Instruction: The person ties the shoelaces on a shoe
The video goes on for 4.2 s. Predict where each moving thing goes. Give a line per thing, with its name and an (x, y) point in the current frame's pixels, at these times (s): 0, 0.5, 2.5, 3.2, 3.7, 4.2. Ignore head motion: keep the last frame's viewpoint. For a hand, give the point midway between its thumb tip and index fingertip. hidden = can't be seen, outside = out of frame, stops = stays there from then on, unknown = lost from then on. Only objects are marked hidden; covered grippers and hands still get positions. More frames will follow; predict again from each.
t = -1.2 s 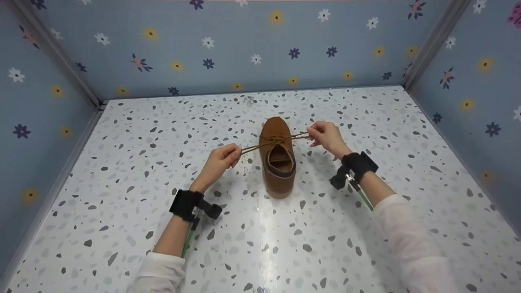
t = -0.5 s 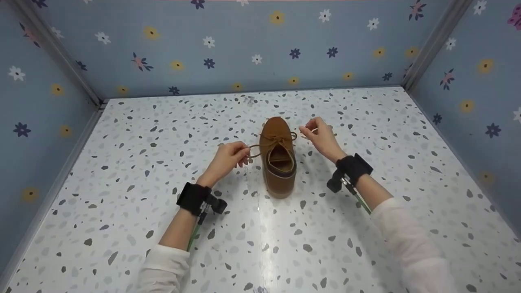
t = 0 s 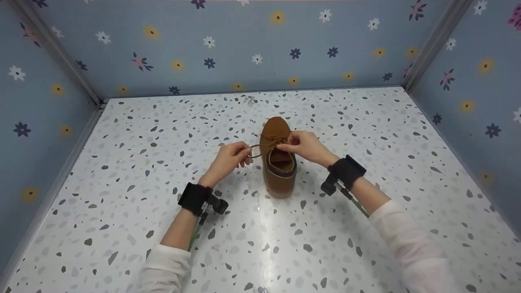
left hand: (245, 149) (245, 149) (244, 156) (239, 154) stops

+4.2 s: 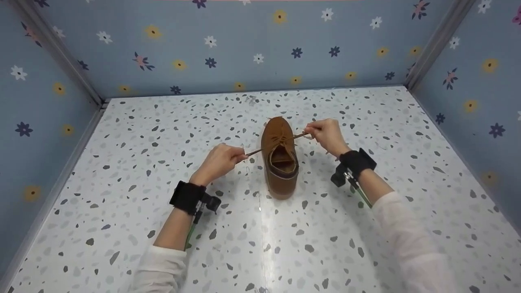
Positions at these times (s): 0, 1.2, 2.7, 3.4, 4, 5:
left hand: (238, 156) (237, 156) (265, 139) (279, 137) (279, 136) (274, 139)
right hand: (299, 126) (301, 126) (289, 127) (278, 134) (282, 137) (283, 140)

